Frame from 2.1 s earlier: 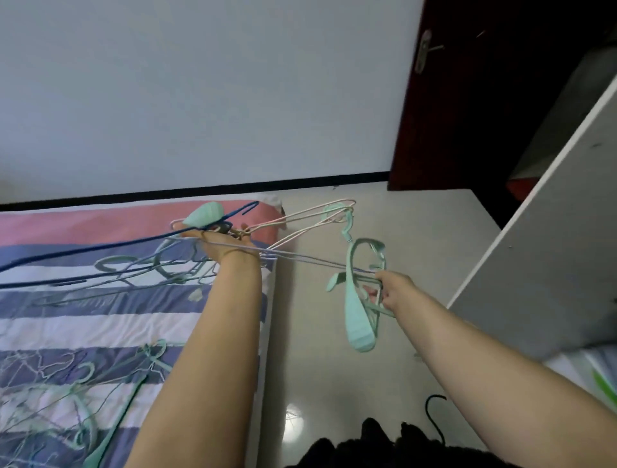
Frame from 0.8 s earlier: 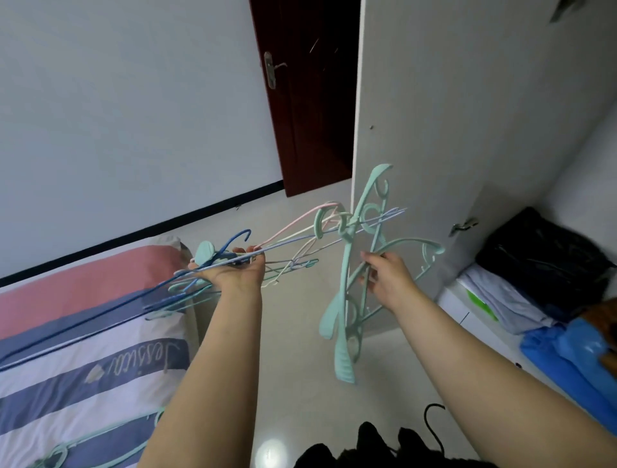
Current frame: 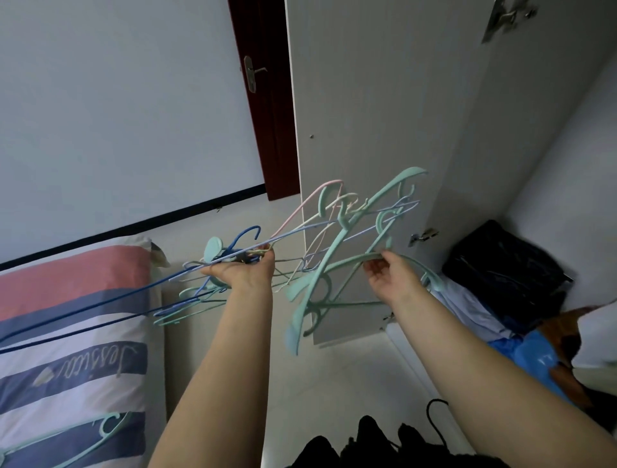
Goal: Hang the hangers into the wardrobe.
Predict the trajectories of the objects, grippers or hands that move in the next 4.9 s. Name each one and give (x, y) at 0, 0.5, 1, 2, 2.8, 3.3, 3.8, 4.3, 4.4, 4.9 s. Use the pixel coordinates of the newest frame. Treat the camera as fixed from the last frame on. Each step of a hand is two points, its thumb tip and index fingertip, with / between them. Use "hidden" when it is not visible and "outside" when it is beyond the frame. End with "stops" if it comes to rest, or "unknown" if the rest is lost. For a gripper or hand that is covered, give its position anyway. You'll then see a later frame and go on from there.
bunch of assorted wire hangers: (236, 267) (238, 268) (238, 263) (244, 253) (226, 255) (220, 251) (237, 253) (247, 242) (249, 238) (222, 232)
mint green plastic hanger: (371, 273) (364, 269) (373, 263) (406, 254) (434, 244) (464, 210) (451, 244) (461, 223) (464, 218) (398, 265)
mint green plastic hanger: (345, 246) (338, 235) (342, 233) (371, 211) (381, 226) (391, 230) (380, 222) (408, 248) (418, 252) (393, 303)
pink wire hanger: (301, 214) (302, 202) (304, 200) (313, 198) (302, 206) (306, 210) (313, 208) (334, 211) (336, 217) (309, 255)
mint green plastic hanger: (210, 259) (220, 262) (215, 255) (223, 245) (198, 247) (199, 242) (214, 252) (227, 232) (220, 229) (203, 216)
left hand: (201, 256)/(241, 244) (212, 260)/(249, 243) (207, 250)/(247, 235) (215, 239)/(252, 227) (191, 236)/(230, 230) (194, 230)/(230, 227) (207, 236)/(247, 235) (225, 219)/(260, 214) (226, 216)/(254, 205) (209, 208)/(238, 216)
right hand: (376, 251)/(375, 251) (358, 243)/(361, 244) (359, 241)/(362, 244) (385, 229)/(390, 229) (414, 209)/(405, 213) (413, 214)/(426, 214) (390, 248)/(409, 244) (420, 249)/(438, 234) (435, 241)/(440, 233) (395, 308)/(382, 302)

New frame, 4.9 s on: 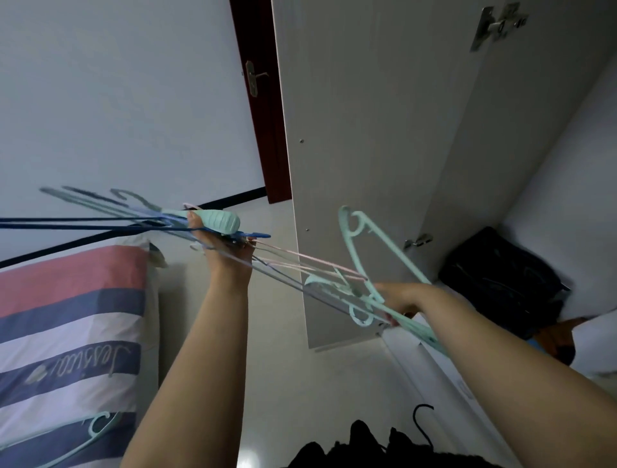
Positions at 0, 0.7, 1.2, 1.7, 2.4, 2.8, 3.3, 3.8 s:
bunch of assorted wire hangers: (207, 234) (176, 246) (176, 239) (162, 251) (249, 257) (336, 252) (343, 256) (393, 246)
mint green plastic hanger: (386, 270) (392, 295) (368, 265) (409, 240) (399, 269) (425, 295) (445, 276) (479, 227)
mint green plastic hanger: (376, 309) (360, 344) (334, 317) (324, 356) (366, 377) (462, 393) (493, 355) (557, 357)
pink wire hanger: (294, 259) (259, 267) (259, 264) (243, 275) (330, 287) (406, 288) (430, 277) (478, 271)
mint green plastic hanger: (188, 218) (162, 227) (159, 215) (146, 231) (237, 234) (330, 231) (328, 237) (370, 230)
left hand: (194, 210)/(223, 218) (162, 221)/(196, 235) (160, 212)/(195, 226) (151, 227)/(185, 233) (251, 229)/(276, 237) (354, 222)/(361, 232) (341, 227)/(353, 233) (384, 215)/(406, 213)
right hand: (382, 314)/(370, 307) (355, 289)/(359, 299) (367, 292)/(368, 284) (375, 228)/(371, 229) (373, 236)/(368, 235) (387, 261)/(389, 237) (433, 282)/(433, 285) (507, 245)/(528, 263)

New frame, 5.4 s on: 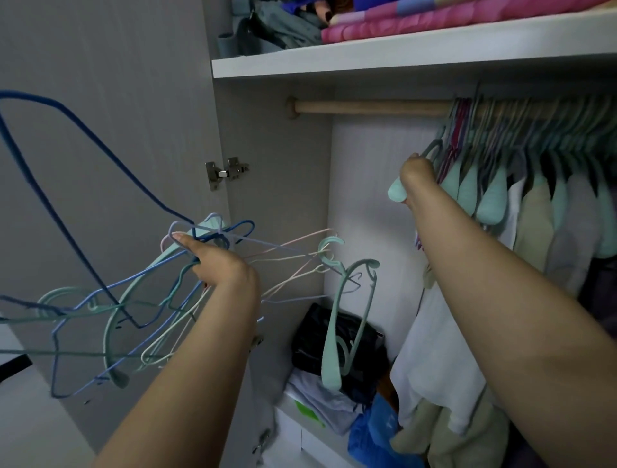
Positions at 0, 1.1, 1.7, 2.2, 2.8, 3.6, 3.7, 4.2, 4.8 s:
bunch of assorted wire hangers: (188, 270) (149, 309) (109, 347) (111, 369) (147, 384) (170, 390) (184, 370) (219, 293) (223, 273)
mint green plastic hanger: (415, 174) (398, 187) stops
mint green plastic hanger: (345, 314) (316, 290) (290, 322) (262, 289) (243, 336) (283, 349) (295, 326) (362, 183) (363, 151)
pink wire hanger: (270, 261) (231, 289) (191, 315) (196, 374) (233, 395) (265, 391) (266, 367) (313, 260) (311, 230)
mint green plastic hanger: (154, 270) (103, 309) (51, 339) (87, 353) (125, 367) (153, 372) (161, 355) (202, 282) (202, 264)
left hand: (181, 233)/(201, 255) (139, 267)/(163, 279) (110, 295)/(128, 291) (126, 327)/(155, 325) (178, 344)/(196, 339) (188, 340)/(220, 334) (201, 321)/(229, 315) (206, 238)/(249, 238) (203, 235)/(237, 224)
right hand: (409, 158)/(408, 166) (332, 295)/(344, 303) (319, 327)/(336, 322) (312, 285)/(311, 290) (303, 350)/(292, 329) (326, 331)/(320, 332) (332, 306)/(331, 293) (381, 174)/(374, 162) (389, 150)/(378, 137)

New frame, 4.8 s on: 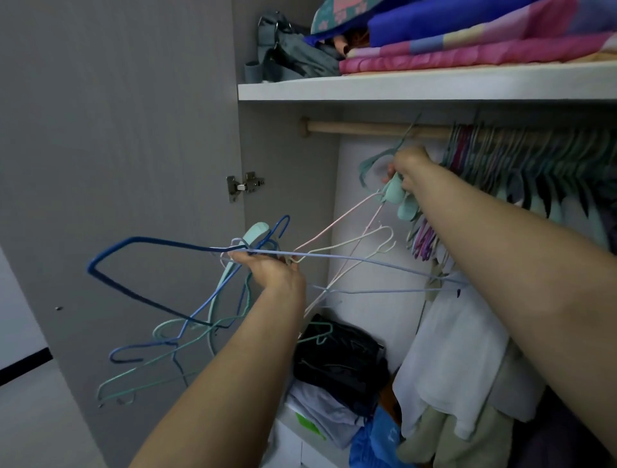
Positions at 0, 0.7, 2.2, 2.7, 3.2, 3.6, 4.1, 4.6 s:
bunch of assorted wire hangers: (246, 280) (270, 264) (257, 243) (246, 271) (247, 289) (242, 322) (258, 344) (268, 342)
mint green plastic hanger: (386, 174) (403, 169) (391, 183) (417, 178) (403, 200) stops
pink wire hanger: (328, 241) (348, 228) (341, 239) (318, 266) (322, 283) (315, 296) (329, 289) (327, 295)
mint green plastic hanger: (227, 270) (247, 254) (223, 236) (207, 266) (223, 274) (239, 300) (249, 320) (270, 311)
left hand: (230, 243)/(259, 235) (268, 216)/(287, 214) (282, 198)/(288, 214) (268, 229)/(270, 247) (265, 249)/(271, 261) (256, 276)/(268, 275) (262, 307)/(279, 312) (273, 303)/(294, 312)
right hand: (399, 170)/(389, 157) (409, 162)/(406, 160) (398, 188)/(396, 187) (410, 205)/(431, 191) (340, 258)/(350, 255) (345, 280)/(356, 287) (360, 267)/(362, 266) (356, 285)/(363, 299)

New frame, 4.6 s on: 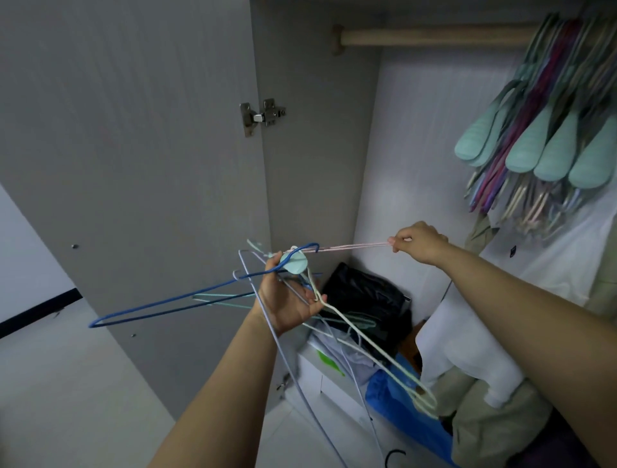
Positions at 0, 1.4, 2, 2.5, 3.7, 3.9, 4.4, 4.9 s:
bunch of assorted wire hangers: (284, 294) (294, 320) (288, 303) (280, 303) (312, 245) (306, 249) (311, 285) (294, 296)
pink wire hanger: (352, 247) (363, 254) (370, 259) (391, 269) (453, 174) (450, 175) (444, 176) (444, 176)
mint green plastic hanger: (287, 262) (329, 282) (328, 270) (332, 275) (353, 215) (352, 216) (362, 253) (370, 245)
left hand: (291, 254)/(314, 265) (313, 276)/(323, 304) (309, 257)/(317, 288) (302, 271)/(306, 299) (342, 197)/(338, 232) (332, 205)/(336, 237) (353, 240)/(348, 284) (332, 254)/(345, 281)
right hand: (387, 239)/(394, 254) (417, 271)/(427, 280) (433, 273)/(440, 293) (445, 279)/(447, 296) (467, 125)/(469, 106) (451, 155)/(470, 130) (343, 235)/(344, 252) (347, 232)/(338, 243)

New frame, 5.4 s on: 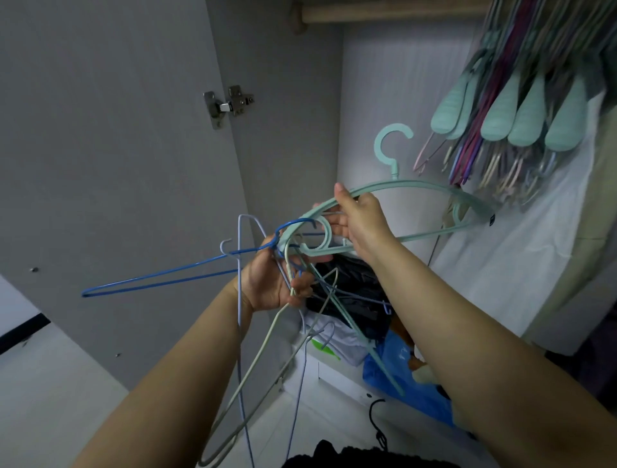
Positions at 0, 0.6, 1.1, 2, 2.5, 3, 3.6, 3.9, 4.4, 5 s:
bunch of assorted wire hangers: (280, 294) (258, 287) (265, 244) (273, 235) (303, 211) (303, 213) (304, 244) (292, 254) (285, 257) (281, 253)
mint green plastic hanger: (386, 205) (353, 244) (338, 206) (364, 191) (416, 69) (448, 82) (440, 94) stops
left hand: (294, 232)/(332, 260) (273, 233)/(282, 269) (256, 180)/(296, 195) (255, 177)/(306, 196) (311, 150)/(326, 187) (311, 153)/(332, 187) (315, 180)/(339, 223) (298, 192)/(331, 232) (296, 193)/(341, 224) (278, 188)/(326, 216)
right hand: (333, 187)/(326, 202) (337, 222)/(335, 223) (332, 208)/(335, 217) (357, 199)/(362, 185) (426, 46)/(421, 46) (463, 49)/(460, 48) (323, 181)/(320, 190) (311, 181)/(307, 204) (319, 204)/(316, 199) (349, 197)/(350, 200)

